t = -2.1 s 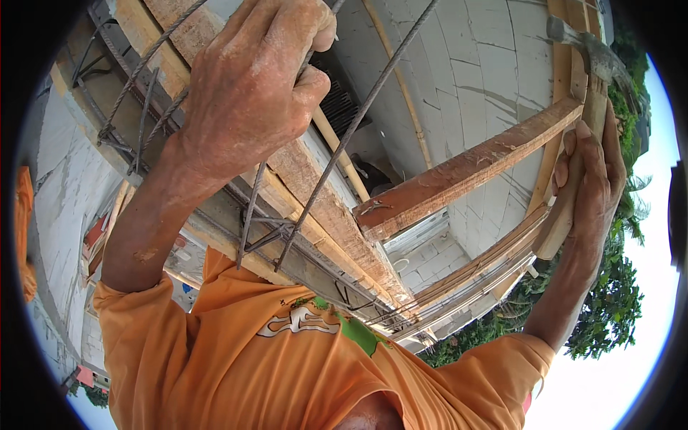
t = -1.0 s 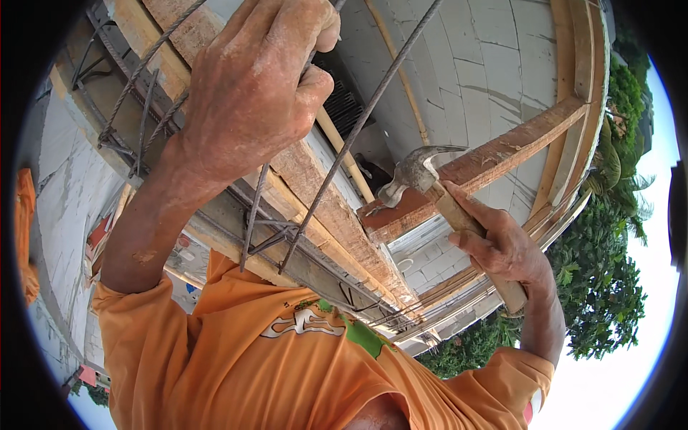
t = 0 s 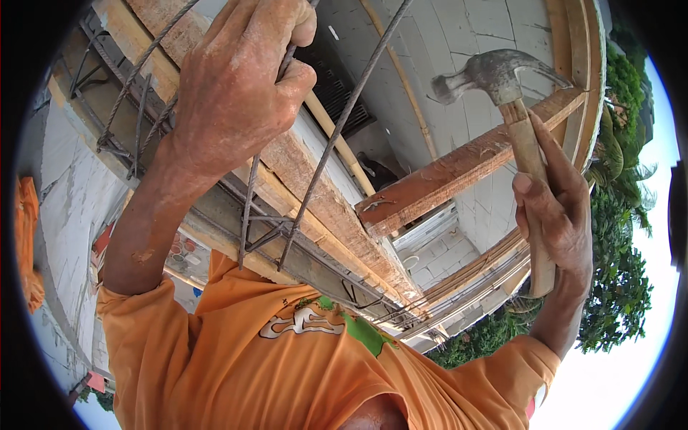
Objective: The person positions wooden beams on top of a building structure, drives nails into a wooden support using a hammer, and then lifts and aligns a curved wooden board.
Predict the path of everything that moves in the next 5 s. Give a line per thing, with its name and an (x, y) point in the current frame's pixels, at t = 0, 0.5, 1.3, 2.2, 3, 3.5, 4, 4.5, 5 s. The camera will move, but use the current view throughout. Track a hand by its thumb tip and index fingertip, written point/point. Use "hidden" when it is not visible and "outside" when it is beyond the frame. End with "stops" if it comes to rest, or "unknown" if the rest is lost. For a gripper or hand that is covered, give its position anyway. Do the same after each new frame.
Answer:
claw hammer with wooden handle: (523, 145) (586, 129) (530, 155) (480, 248) (490, 137) (496, 101) (505, 99) (509, 91) (498, 94)
left hand: (285, 59)/(297, 35) (280, 58)/(292, 35) (276, 61)/(287, 38) (365, 63)/outside (463, 163)/(473, 120) (463, 165)/(472, 132) (464, 167)/(471, 132) (462, 167)/(470, 124) (461, 168)/(474, 120)
right hand: (522, 176)/(529, 124) (549, 171)/(563, 120) (505, 197)/(519, 137) (474, 253)/(482, 234) (500, 135)/(494, 131) (503, 104)/(498, 96) (511, 101)/(505, 94) (524, 95)/(518, 84) (515, 91)/(509, 82)

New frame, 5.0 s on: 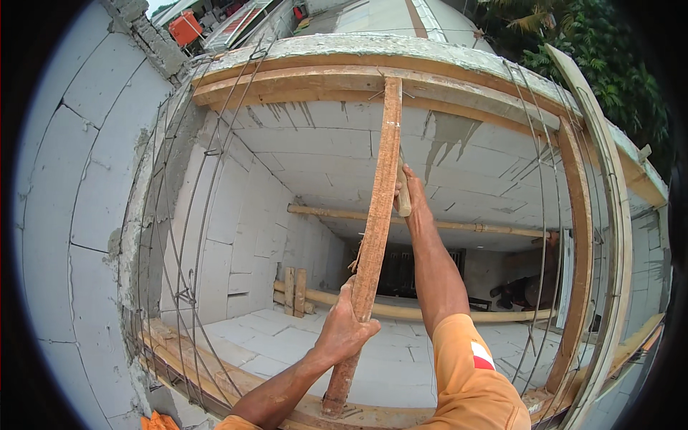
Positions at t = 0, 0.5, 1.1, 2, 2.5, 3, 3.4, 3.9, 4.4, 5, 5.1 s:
claw hammer with wooden handle: (403, 186) (405, 190) (406, 178) (430, 220) (470, 297) outside outside outside outside outside outside
right hand: (405, 164)/(394, 167) (407, 166)/(396, 166) (406, 155)/(392, 157) (432, 210)/(428, 215) (469, 294)/(472, 292) outside outside/(451, 429) outside outside outside outside

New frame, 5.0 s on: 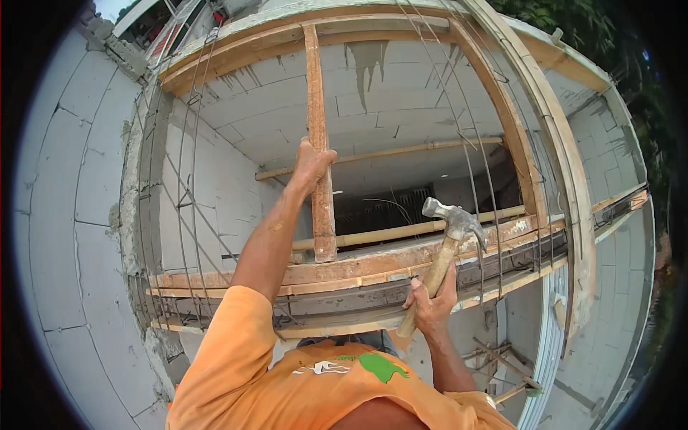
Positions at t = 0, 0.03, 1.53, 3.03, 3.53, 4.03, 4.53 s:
claw hammer with wooden handle: (441, 261) (438, 263) (436, 257) (482, 302) (466, 299) (378, 270) (384, 263)
left hand: (333, 157)/(320, 146) (331, 156)/(319, 145) (334, 178)/(320, 170) (341, 172)/(312, 154) (492, 299)/(491, 272) (397, 261)/(396, 251) (400, 254)/(392, 245)
right hand: (417, 282)/(443, 253) (415, 281)/(443, 252) (416, 281)/(438, 248) (462, 325)/(493, 291) (460, 330)/(480, 276) (608, 229)/(617, 225) (593, 231)/(593, 235)

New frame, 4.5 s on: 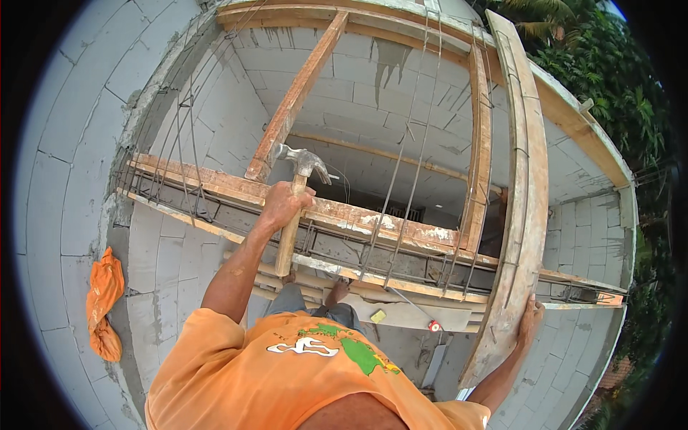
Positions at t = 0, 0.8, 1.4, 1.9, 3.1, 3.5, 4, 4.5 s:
claw hammer with wooden handle: (295, 204) (289, 202) (400, 285) (390, 272) (270, 229) (276, 233) (279, 236) (273, 233)
long wide weathered wooden board: (529, 188) (511, 224) (492, 224) (465, 228) (443, 216) stops
tied pair of steel rebar rods: (520, 150) (520, 150) (520, 150) (520, 150) (462, 142) (467, 142) (467, 131) (487, 169)
left hand: (309, 201)/(311, 196) (300, 196)/(309, 194) (427, 281)/(426, 275) (416, 275)/(416, 266) (283, 238)/(300, 214) (288, 240)/(301, 216) (289, 243)/(302, 218) (285, 237)/(298, 213)
right hand: (534, 295)/(535, 302) (529, 296)/(511, 296) (499, 291)/(481, 293) (480, 283)/(463, 291) (420, 181)/(446, 173) (435, 183)/(455, 181) (428, 177)/(443, 171) (489, 207)/(484, 209)

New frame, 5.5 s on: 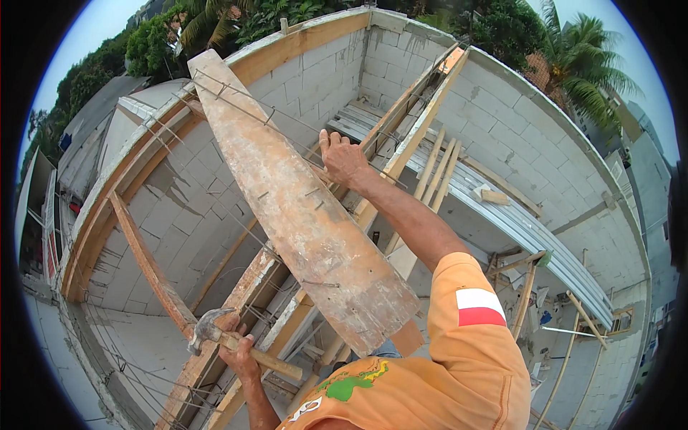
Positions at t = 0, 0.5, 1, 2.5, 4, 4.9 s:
claw hammer with wooden handle: (239, 347) (246, 349) (241, 350) (244, 354) (235, 357) (268, 282)
long wide weathered wooden board: (285, 199) (285, 199) (285, 199) (285, 199) (301, 218) (287, 204)
tied pair of steel rebar rods: (279, 124) (421, 81) (450, 103) (430, 132) hidden hidden
left hand: (248, 340)/(231, 319) (249, 340)/(232, 319) (248, 343)/(230, 323) (250, 345)/(231, 324) (239, 348)/(220, 328) (263, 272)/(261, 252)
right hand: (330, 163)/(328, 131) (430, 150)/(451, 130) (452, 150)/(467, 147) (428, 191)/(446, 186) (357, 240)/(361, 235) (354, 215)/(355, 225)

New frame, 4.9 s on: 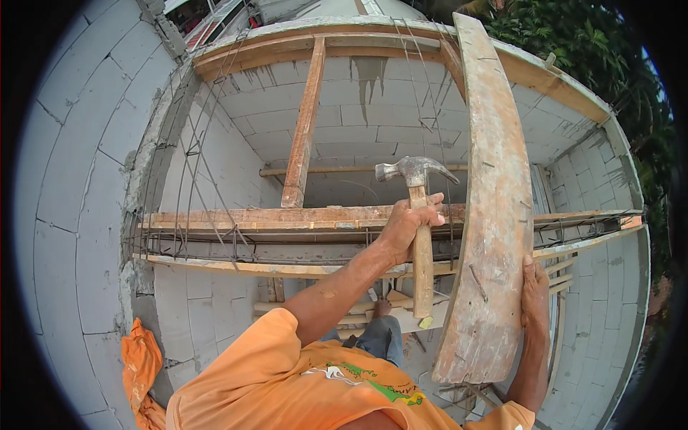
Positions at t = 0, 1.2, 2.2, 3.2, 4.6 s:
claw hammer with wooden handle: (420, 231) (472, 208) (303, 208) (248, 198) (179, 212)
long wide weathered wooden board: (499, 193) (503, 173) (333, 134) (263, 141) (234, 185)
left hand: (433, 222)/(438, 203) (482, 195)/(481, 193) (314, 194)/(307, 192) (254, 182)/(252, 184) (177, 194)/(191, 175)
right hand: (529, 257)/(516, 263) (524, 279)/(511, 299) (423, 261)/(424, 285) (349, 238)/(359, 261) (281, 249)/(287, 273)

